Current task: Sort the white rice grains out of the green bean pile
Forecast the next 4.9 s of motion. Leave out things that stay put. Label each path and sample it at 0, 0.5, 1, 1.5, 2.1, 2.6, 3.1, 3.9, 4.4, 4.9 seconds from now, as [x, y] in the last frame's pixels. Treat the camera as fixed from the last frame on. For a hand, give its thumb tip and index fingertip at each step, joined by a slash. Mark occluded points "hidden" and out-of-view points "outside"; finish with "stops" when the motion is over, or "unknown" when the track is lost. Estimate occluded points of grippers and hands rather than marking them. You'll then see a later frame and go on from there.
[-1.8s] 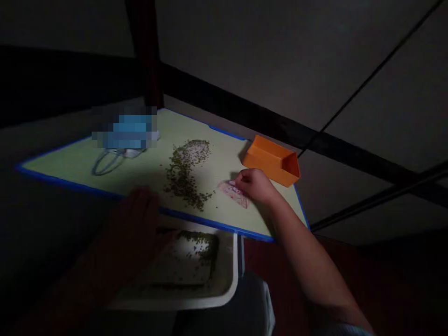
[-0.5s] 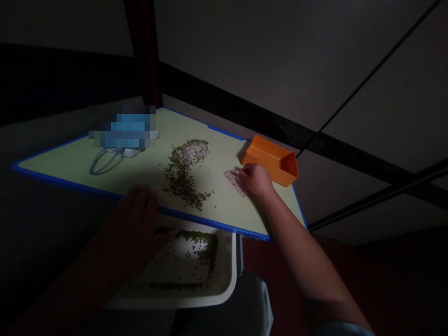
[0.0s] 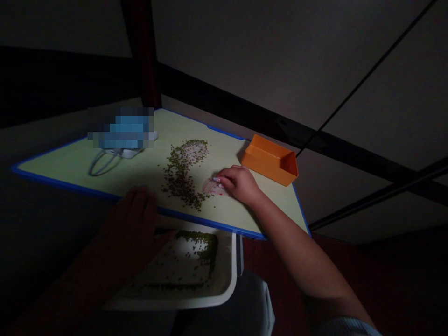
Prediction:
pink transparent protractor: [214, 187] [228, 192] [236, 195] [232, 199] [229, 200] [228, 201] [229, 201] [235, 201] [235, 199] [230, 195]
right hand: [217, 178]/[215, 180] [228, 184]/[228, 188] [235, 188]/[234, 191] [229, 192]/[232, 195] [226, 193]/[229, 196] [224, 194]/[228, 196] [227, 193]/[232, 197] [235, 192]/[240, 196] [234, 189]/[239, 194] [227, 184]/[231, 189]

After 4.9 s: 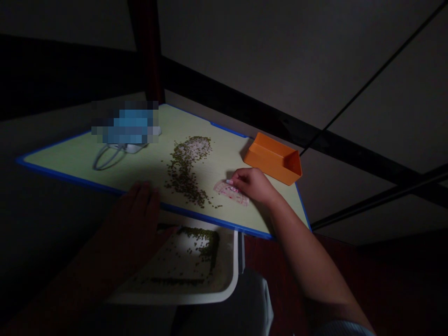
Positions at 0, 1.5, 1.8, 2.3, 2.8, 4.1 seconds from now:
pink transparent protractor: [232, 192] [233, 189] [224, 189] [226, 192] [226, 194] [232, 204]
right hand: [230, 182]/[234, 187] [231, 180]/[235, 185] [223, 180]/[223, 182] [224, 183]/[224, 187] [224, 185]/[226, 189] [228, 195]/[234, 198]

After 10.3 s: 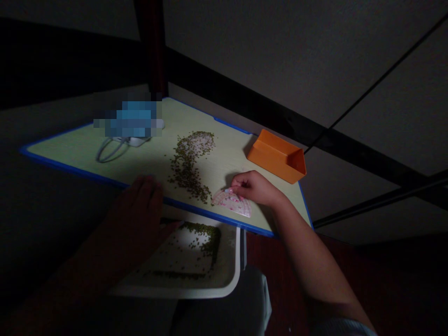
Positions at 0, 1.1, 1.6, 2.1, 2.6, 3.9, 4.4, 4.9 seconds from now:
pink transparent protractor: [232, 202] [230, 206] [234, 200] [234, 199] [233, 197] [232, 197] [230, 193] [229, 193]
right hand: [229, 191]/[237, 196] [225, 196]/[234, 199] [231, 190]/[240, 196] [230, 189]/[240, 194] [229, 188]/[238, 193] [231, 186]/[238, 192] [228, 182]/[234, 188] [227, 182]/[232, 188]

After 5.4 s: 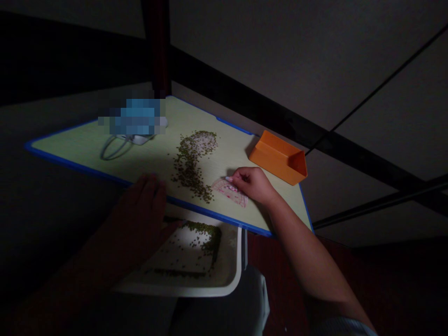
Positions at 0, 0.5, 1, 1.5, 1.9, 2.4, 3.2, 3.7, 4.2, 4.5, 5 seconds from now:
pink transparent protractor: [230, 191] [227, 185] [226, 189] [228, 193] [230, 194] [233, 195] [230, 195] [228, 197] [227, 198] [227, 199] [226, 203]
right hand: [229, 179]/[235, 187] [224, 174]/[227, 179] [225, 178]/[228, 184] [225, 182]/[228, 187] [226, 183]/[231, 187] [230, 184]/[235, 190] [226, 184]/[232, 190] [225, 185]/[231, 190] [224, 187]/[230, 193] [223, 188]/[231, 193] [222, 191]/[232, 197]

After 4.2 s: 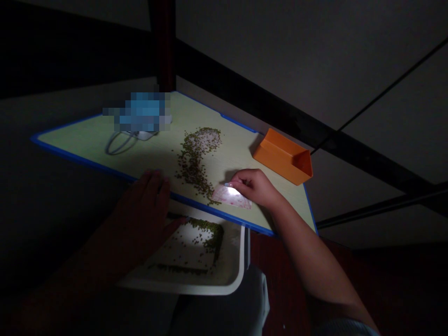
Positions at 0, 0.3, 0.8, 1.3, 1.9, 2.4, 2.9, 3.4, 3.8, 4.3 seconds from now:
pink transparent protractor: [231, 196] [231, 197] [230, 201] [230, 203] [230, 203] [240, 183] [233, 198] [236, 196] [236, 191] [234, 183]
right hand: [228, 185]/[234, 191] [228, 186]/[235, 191] [226, 189]/[236, 195] [225, 191]/[237, 196] [225, 193]/[235, 197] [243, 170]/[250, 179] [229, 188]/[236, 194] [232, 185]/[240, 192] [236, 179]/[242, 187] [236, 171]/[241, 178]

